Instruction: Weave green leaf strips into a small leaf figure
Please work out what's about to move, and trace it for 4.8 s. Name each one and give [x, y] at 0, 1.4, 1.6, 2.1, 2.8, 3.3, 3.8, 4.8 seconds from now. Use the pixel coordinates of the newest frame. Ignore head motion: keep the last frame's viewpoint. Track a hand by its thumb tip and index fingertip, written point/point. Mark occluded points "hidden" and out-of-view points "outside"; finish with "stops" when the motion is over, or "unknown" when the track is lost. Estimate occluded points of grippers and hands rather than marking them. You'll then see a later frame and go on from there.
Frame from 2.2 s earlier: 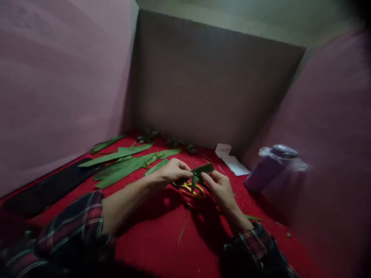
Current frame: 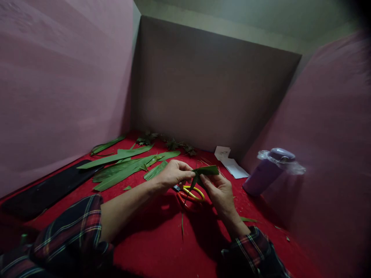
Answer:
right hand: [201, 176]/[199, 172] [200, 176]/[197, 175] [201, 175]/[198, 174] [202, 174]/[200, 177] [201, 179]/[198, 179] [199, 180]/[197, 179] [202, 179]/[200, 177] [205, 183]/[196, 174]

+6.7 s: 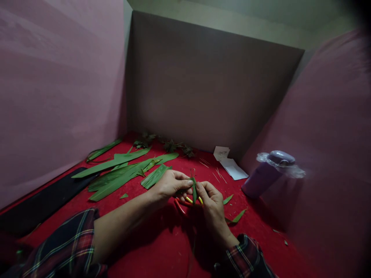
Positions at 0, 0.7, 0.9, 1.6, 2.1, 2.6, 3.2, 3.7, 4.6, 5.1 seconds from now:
green woven leaf figure: [194, 185] [193, 184] [198, 186] [211, 201] [212, 200] [207, 189] [196, 186] [192, 189] [194, 190] [195, 190]
left hand: [199, 182]/[192, 186] [195, 182]/[194, 186] [195, 186]/[201, 188] [195, 217]/[203, 215] [198, 208]/[201, 212] [199, 194]/[206, 196] [197, 188]/[190, 188] [196, 177]/[192, 188] [198, 188]/[192, 191] [197, 188]/[192, 191]
right hand: [197, 183]/[194, 190] [196, 186]/[195, 184] [203, 190]/[199, 187] [214, 205]/[214, 216] [218, 206]/[221, 218] [212, 196]/[208, 193] [198, 183]/[196, 190] [195, 184]/[198, 193] [192, 193]/[196, 197] [194, 193]/[196, 196]

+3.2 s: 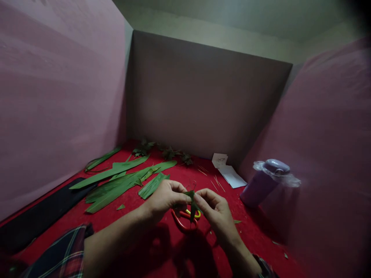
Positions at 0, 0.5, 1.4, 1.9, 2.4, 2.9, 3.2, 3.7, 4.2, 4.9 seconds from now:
left hand: [193, 199]/[187, 199] [192, 189]/[188, 199] [194, 200]/[189, 202] [193, 199]/[189, 203] [195, 198]/[190, 201] [192, 192]/[187, 196] stops
right hand: [194, 195]/[193, 202] [192, 195]/[195, 204] [189, 205]/[193, 209] [190, 204]/[193, 208] [193, 197]/[193, 205] [188, 202]/[187, 206] [188, 201]/[186, 206] [188, 201]/[186, 206] [188, 202]/[187, 206] [192, 198]/[189, 200]

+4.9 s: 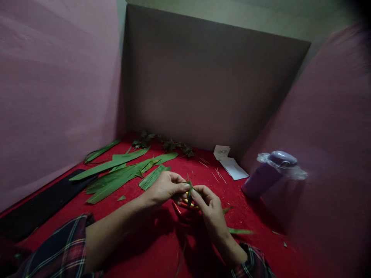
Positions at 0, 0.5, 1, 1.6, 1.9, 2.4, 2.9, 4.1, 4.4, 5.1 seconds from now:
green woven leaf figure: [190, 191] [191, 193] [191, 193] [190, 192] [190, 192] [191, 191] [188, 188] [184, 183] [184, 186] [185, 195]
left hand: [194, 185]/[188, 190] [196, 190]/[189, 194] [196, 191]/[190, 195] [196, 189]/[189, 191] [195, 189]/[189, 192] [196, 191]/[193, 192] [190, 181]/[184, 184] [183, 179]/[183, 182] [184, 181]/[182, 184] [185, 191]/[184, 195]
right hand: [192, 190]/[190, 192] [193, 189]/[192, 196] [194, 189]/[191, 195] [193, 191]/[191, 195] [192, 191]/[190, 196] [193, 191]/[191, 195] [197, 191]/[196, 190] [189, 189]/[189, 187] [190, 197]/[190, 184] [189, 196]/[189, 195]

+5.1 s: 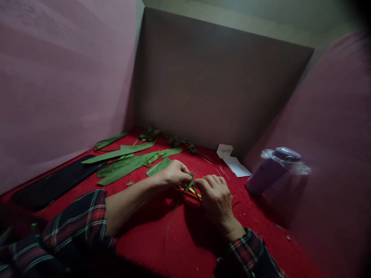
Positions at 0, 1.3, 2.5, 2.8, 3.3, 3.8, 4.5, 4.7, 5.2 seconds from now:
left hand: [191, 179]/[191, 182] [190, 180]/[192, 181] [191, 188]/[193, 190] [187, 189]/[193, 191] [190, 190]/[191, 191] [190, 185]/[191, 185] [189, 180]/[190, 181] stops
right hand: [196, 183]/[195, 184] [196, 185]/[195, 187] [198, 186]/[197, 188] [196, 186]/[196, 189] [196, 187]/[196, 189] [199, 184]/[197, 182] [201, 183]/[198, 180] [200, 184]/[199, 177] [201, 183]/[200, 174]

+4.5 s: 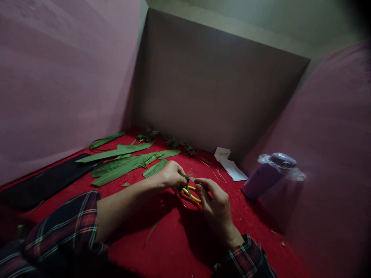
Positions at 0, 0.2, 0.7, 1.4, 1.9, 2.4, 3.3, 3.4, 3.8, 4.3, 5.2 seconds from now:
green woven leaf figure: [188, 181] [188, 181] [188, 182] [188, 192] [189, 190] [190, 192] [191, 180] [191, 180] [192, 178] [191, 179] [193, 181]
left hand: [186, 183]/[187, 184] [187, 182]/[187, 183] [187, 184]/[186, 185] [189, 198]/[186, 195] [187, 197]/[186, 195] [188, 199]/[188, 197] [194, 182]/[191, 182] [193, 182]/[191, 182] [193, 183]/[192, 183] [194, 183]/[192, 185] [193, 183]/[191, 182]
right hand: [199, 187]/[195, 183] [198, 187]/[196, 180] [198, 186]/[197, 177] [206, 184]/[201, 179] [206, 183]/[197, 182] [203, 184]/[198, 185] [200, 179]/[198, 185] [200, 178]/[199, 183] [201, 175]/[202, 179] [198, 180]/[195, 180] [198, 176]/[196, 181]

